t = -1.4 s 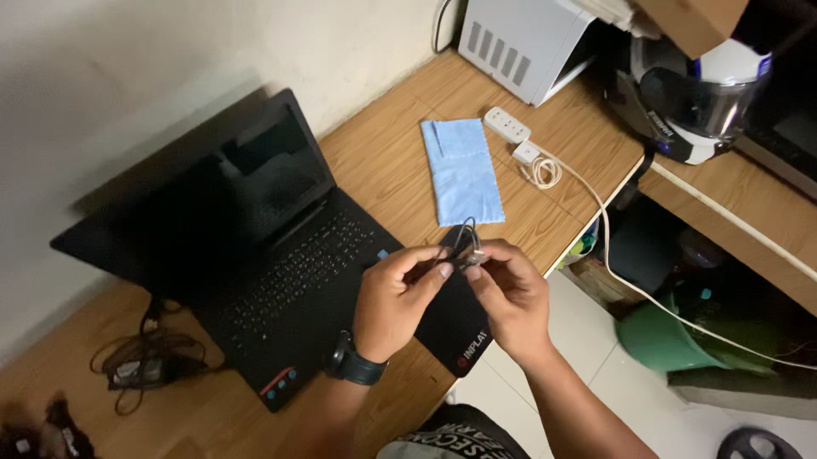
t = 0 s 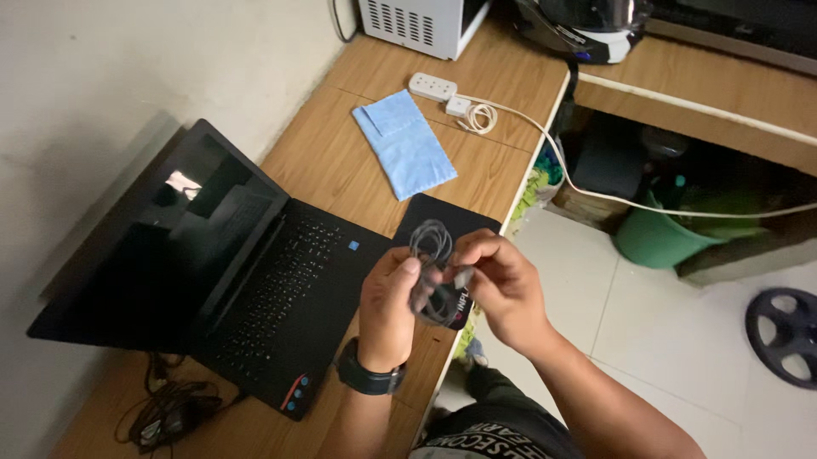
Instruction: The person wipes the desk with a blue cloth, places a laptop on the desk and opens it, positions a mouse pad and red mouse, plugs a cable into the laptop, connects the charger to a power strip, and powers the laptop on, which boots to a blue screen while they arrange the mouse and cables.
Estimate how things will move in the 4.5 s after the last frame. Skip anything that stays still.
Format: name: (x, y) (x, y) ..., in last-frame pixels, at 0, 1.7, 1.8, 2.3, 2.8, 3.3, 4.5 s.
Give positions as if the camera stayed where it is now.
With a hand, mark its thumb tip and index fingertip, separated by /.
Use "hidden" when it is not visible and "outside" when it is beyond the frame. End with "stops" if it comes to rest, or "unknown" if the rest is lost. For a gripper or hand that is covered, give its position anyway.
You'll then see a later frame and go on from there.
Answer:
red wired mouse: (438, 293) (496, 362) (468, 365) (548, 332) (499, 311) (450, 364) hidden
left hand: (414, 263)/(424, 264) (420, 323)/(450, 336) (401, 338)/(431, 342) (538, 290)/(558, 286) (453, 326)/(481, 299) (359, 373)/(352, 365) (252, 360)/(266, 366)

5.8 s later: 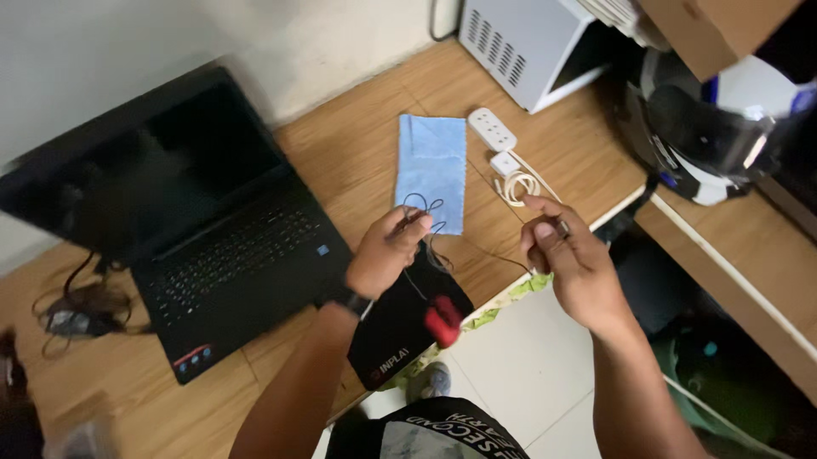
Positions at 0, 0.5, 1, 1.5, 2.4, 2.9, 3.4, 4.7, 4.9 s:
black laptop: (198, 227) (198, 227) (198, 227) (198, 227) (200, 217) (221, 211) (205, 250) (195, 234) (209, 224)
red wired mouse: (443, 321) (386, 286) (386, 296) (386, 306) stops
left hand: (429, 220)/(426, 231) (386, 225)/(377, 225) (312, 267)/(315, 257) (275, 229)/(283, 231) (156, 271)/(149, 291) (168, 288)/(167, 277) (208, 278)/(220, 270) (176, 281)/(197, 271) (151, 288)/(165, 278)
right hand: (543, 229)/(527, 205) (438, 216)/(436, 198) (320, 274)/(317, 221) (329, 246)/(333, 238) (336, 217)/(341, 213) (332, 217)/(333, 208) (271, 275)/(251, 250) (323, 263)/(323, 244) (372, 226)/(373, 220)

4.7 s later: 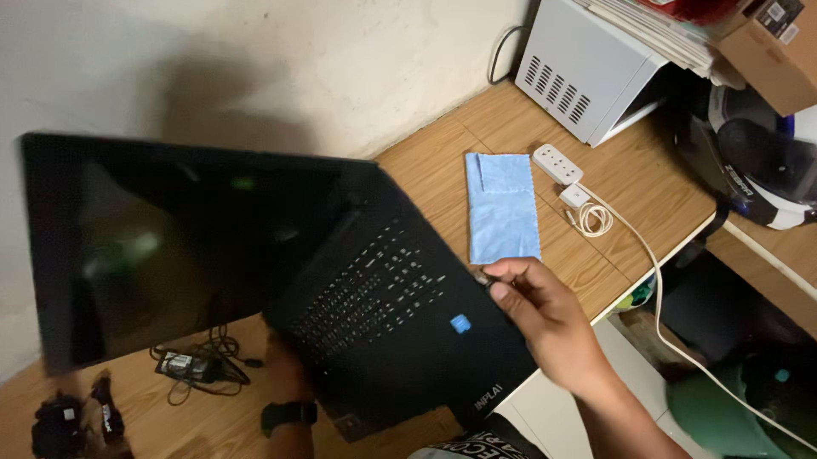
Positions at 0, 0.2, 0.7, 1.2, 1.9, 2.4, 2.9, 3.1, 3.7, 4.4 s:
black laptop: (300, 274) (316, 263) (304, 276) (299, 300) (371, 264) (393, 253) (370, 265) (371, 268) (357, 266) (338, 277)
left hand: (284, 322)/(293, 312) (267, 330)/(268, 320) (245, 358)/(263, 345) (277, 390)/(285, 378) (391, 343)/(397, 324) (404, 326)/(416, 300) (389, 338)/(406, 322) (390, 346)/(399, 320) (383, 346)/(400, 326) (376, 395)/(365, 367)
right hand: (495, 290)/(486, 273) (505, 255)/(499, 249) (469, 233)/(463, 227) (502, 179)/(500, 175) (549, 362)/(561, 348) (552, 346)/(579, 341) (574, 326)/(593, 316) (578, 327)/(592, 313) (563, 316)/(581, 306) (612, 288)/(576, 273)

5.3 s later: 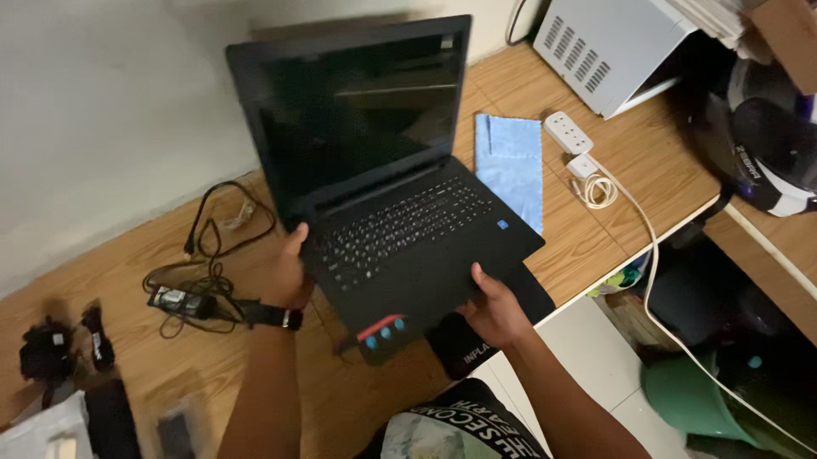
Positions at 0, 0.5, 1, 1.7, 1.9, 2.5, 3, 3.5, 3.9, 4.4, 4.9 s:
black laptop: (380, 191) (348, 182) (345, 185) (345, 175) stops
red wired mouse: (485, 294) (485, 294) (485, 294) (485, 294) (485, 294) (446, 323) (437, 341) (298, 405) (295, 410) (289, 419) (289, 419)
black mouse pad: (488, 319) (488, 319) (488, 319) (488, 319) (468, 305) (444, 321) (435, 325) (314, 389) (324, 387) (333, 387) (329, 398)
left hand: (302, 226)/(322, 220) (290, 269)/(310, 263) (287, 269)/(306, 271) (308, 262)/(300, 262) (299, 268)/(294, 277) (399, 342)/(365, 326) (415, 340)/(397, 302) (278, 406)/(255, 369) (240, 392)/(233, 378) (307, 341)/(294, 323) (291, 326)/(289, 318)
right hand: (481, 270)/(452, 267) (426, 251)/(417, 251) (411, 256)/(406, 258) (451, 321)/(447, 308) (508, 278)/(512, 260) (456, 304)/(471, 275) (448, 323)/(461, 310) (327, 400)/(351, 363) (374, 388)/(397, 348) (347, 405)/(347, 374) (348, 413)/(346, 381)

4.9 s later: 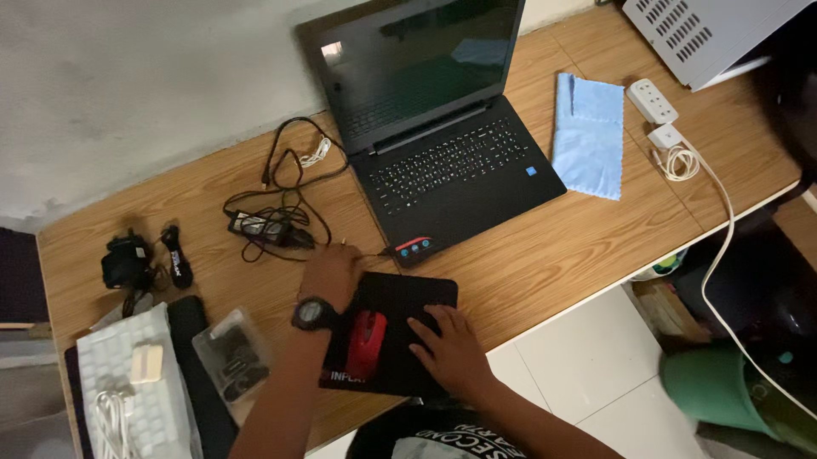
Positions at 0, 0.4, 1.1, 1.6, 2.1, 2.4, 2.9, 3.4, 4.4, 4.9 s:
red wired mouse: (365, 344) (365, 344) (389, 317) (375, 323) (401, 332) stops
blue cloth: (588, 135) (588, 135) (588, 135) (588, 135) (588, 135) (588, 135) (588, 135) (588, 135) (529, 225) (488, 208)
left hand: (361, 262)/(358, 255) (334, 281)/(333, 262) (324, 304)/(331, 292) (370, 321)/(374, 276) (436, 271)/(425, 237) (438, 259)/(428, 226) (409, 259)/(398, 216) (387, 259)/(380, 214) (434, 258)/(432, 234) (397, 254)/(389, 211)
right hand: (412, 348)/(411, 319) (415, 340)/(412, 314) (377, 349)/(377, 309) (373, 330)/(386, 290) (488, 241)/(507, 213) (536, 200)/(552, 180) (544, 197)/(556, 182) (538, 233)/(544, 218) (494, 240)/(499, 221) (450, 235)/(458, 215)

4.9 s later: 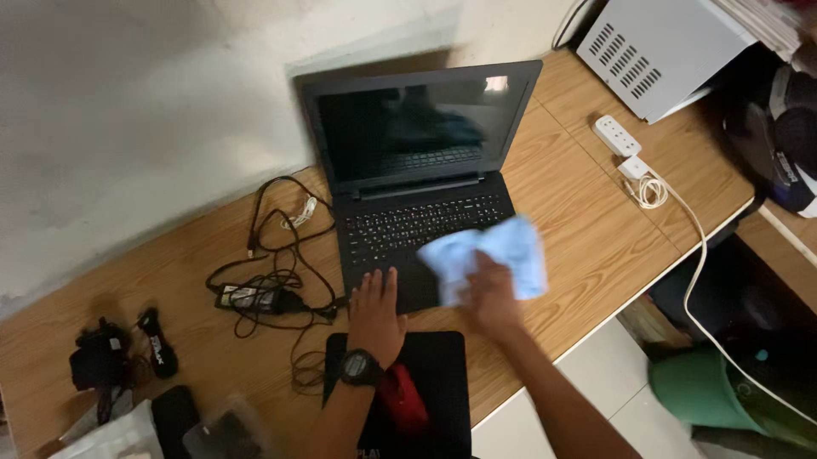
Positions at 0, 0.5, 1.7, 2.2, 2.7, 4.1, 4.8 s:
blue cloth: (489, 260) (423, 288) (487, 173) (370, 128) (402, 108) (479, 225) (581, 230)
left hand: (400, 313)/(388, 270) (415, 292)/(420, 260) (393, 190)/(376, 159) (322, 111)/(314, 103) (321, 117)/(316, 111) (377, 240)/(362, 219) (455, 288)/(446, 264)
right hand: (453, 289)/(458, 267) (442, 302)/(437, 270) (485, 182)/(501, 161) (385, 166)/(377, 133) (391, 130)/(397, 106) (473, 253)/(482, 235) (551, 232)/(556, 214)

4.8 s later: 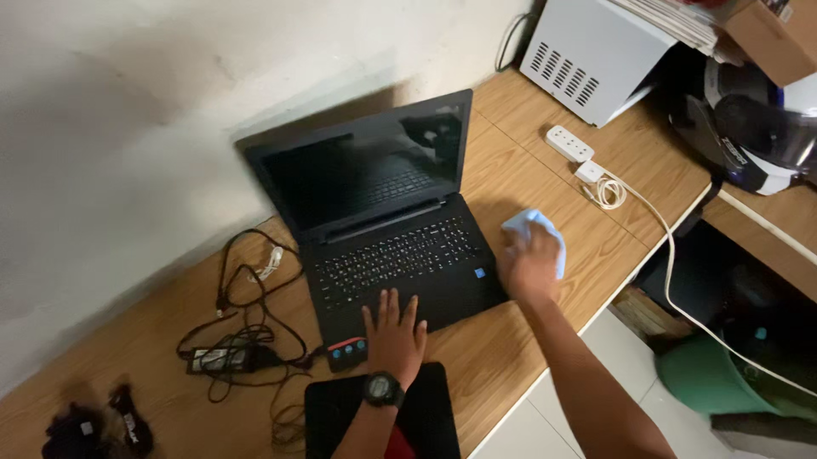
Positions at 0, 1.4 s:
right hand: (508, 247)/(508, 229) (453, 231)/(461, 214)

